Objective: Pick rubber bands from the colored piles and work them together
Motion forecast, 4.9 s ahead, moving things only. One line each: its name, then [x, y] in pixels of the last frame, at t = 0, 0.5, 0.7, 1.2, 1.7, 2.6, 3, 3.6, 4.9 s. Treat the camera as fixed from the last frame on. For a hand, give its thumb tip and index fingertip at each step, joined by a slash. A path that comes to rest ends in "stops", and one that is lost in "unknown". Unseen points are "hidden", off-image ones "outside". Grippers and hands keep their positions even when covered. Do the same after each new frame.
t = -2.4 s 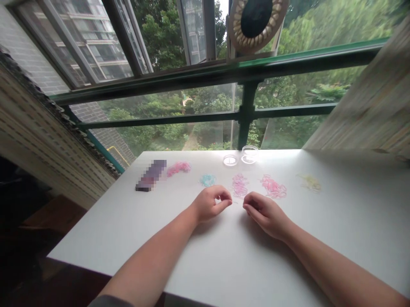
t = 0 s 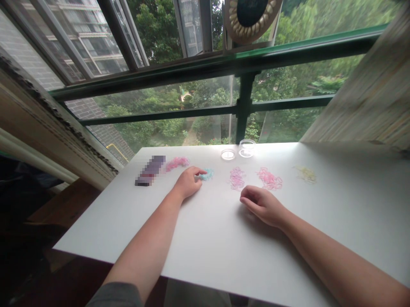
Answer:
small pink rubber band bunch: hidden hidden hidden hidden hidden [169, 174] [173, 176] [221, 181] [244, 188]
left hand: [198, 181]/[206, 174] [199, 181]/[206, 171] [199, 180]/[205, 171] [167, 164]/[161, 154] [159, 174]/[160, 166] [173, 180]/[171, 174] [175, 180]/[175, 180] [222, 183]/[223, 182] [244, 191]/[243, 187]
right hand: [242, 200]/[245, 204] [242, 200]/[245, 204] [242, 200]/[246, 204] [242, 200]/[245, 204] [242, 200]/[245, 205] [243, 200]/[245, 205] [242, 200]/[245, 205] [241, 200]/[243, 202] [243, 191]/[246, 192]

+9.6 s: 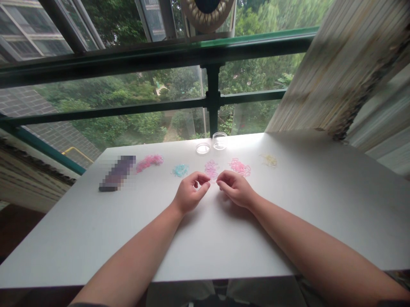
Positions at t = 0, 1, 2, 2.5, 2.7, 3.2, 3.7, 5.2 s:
small pink rubber band bunch: [214, 182] [242, 166] hidden hidden hidden hidden hidden hidden
left hand: [209, 184]/[209, 181] [207, 184]/[207, 182] [181, 169]/[181, 169] [200, 186]/[202, 186] [203, 190]/[207, 185] [204, 192]/[208, 186] stops
right hand: [219, 184]/[218, 185] [246, 167]/[242, 168] [235, 169]/[236, 172] [221, 193]/[214, 186] [221, 193]/[214, 186] [221, 192]/[214, 184] [223, 191]/[218, 185] [223, 191]/[216, 182]

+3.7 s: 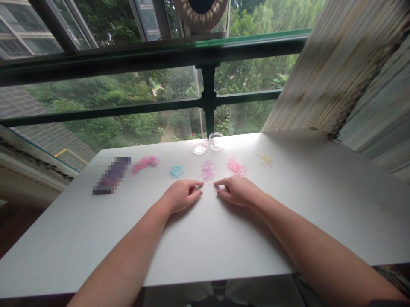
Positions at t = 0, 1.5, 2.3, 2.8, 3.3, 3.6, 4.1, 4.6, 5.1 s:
right hand: [220, 192]/[215, 186] [220, 191]/[213, 183] [217, 183]/[215, 184] [214, 187]/[213, 189] [215, 187]/[213, 189] [215, 188]/[214, 190] [242, 164]/[241, 167] [245, 162]/[240, 162] [243, 160]/[240, 161]

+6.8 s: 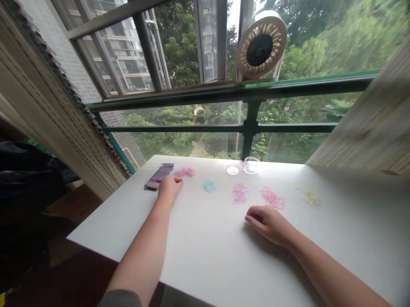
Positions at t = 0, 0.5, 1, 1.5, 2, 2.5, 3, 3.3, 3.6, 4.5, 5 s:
small pink rubber band bunch: [182, 181] [224, 194] [230, 198] [245, 190] [247, 204] [248, 204] [249, 207] [248, 207] [247, 208] hidden hidden
left hand: [182, 183]/[181, 182] [224, 196]/[222, 194] [230, 199]/[228, 198] [246, 193]/[242, 189] [246, 205]/[243, 202] [246, 208]/[244, 199] [246, 208]/[245, 208] [246, 209]/[245, 208] [246, 209]/[245, 208] [234, 201]/[235, 201] [234, 202]/[236, 200]
right hand: [247, 218]/[250, 225] [248, 219]/[247, 221] [248, 218]/[245, 217] [249, 210]/[248, 206] [250, 208]/[249, 207] [252, 208]/[252, 208] [254, 210]/[253, 210] [253, 213]/[252, 212] [253, 214]/[251, 214] [255, 210]/[254, 211] [253, 211]/[252, 211]

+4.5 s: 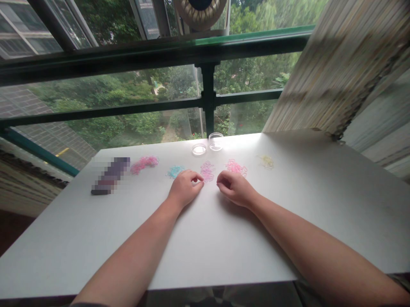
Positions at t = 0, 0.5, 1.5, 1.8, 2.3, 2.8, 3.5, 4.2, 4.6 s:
left hand: [202, 182]/[203, 181] [202, 183]/[204, 180] [201, 184]/[202, 181] [202, 184]/[201, 185] [203, 186]/[202, 187] [204, 187]/[204, 189] [209, 187]/[209, 189] stops
right hand: [221, 186]/[220, 187] [220, 187]/[219, 188] [218, 194]/[219, 197] [217, 195]/[218, 197] [218, 193]/[217, 195] [218, 193]/[217, 194] [219, 188]/[217, 190] [241, 167]/[238, 169] [244, 167]/[238, 166]

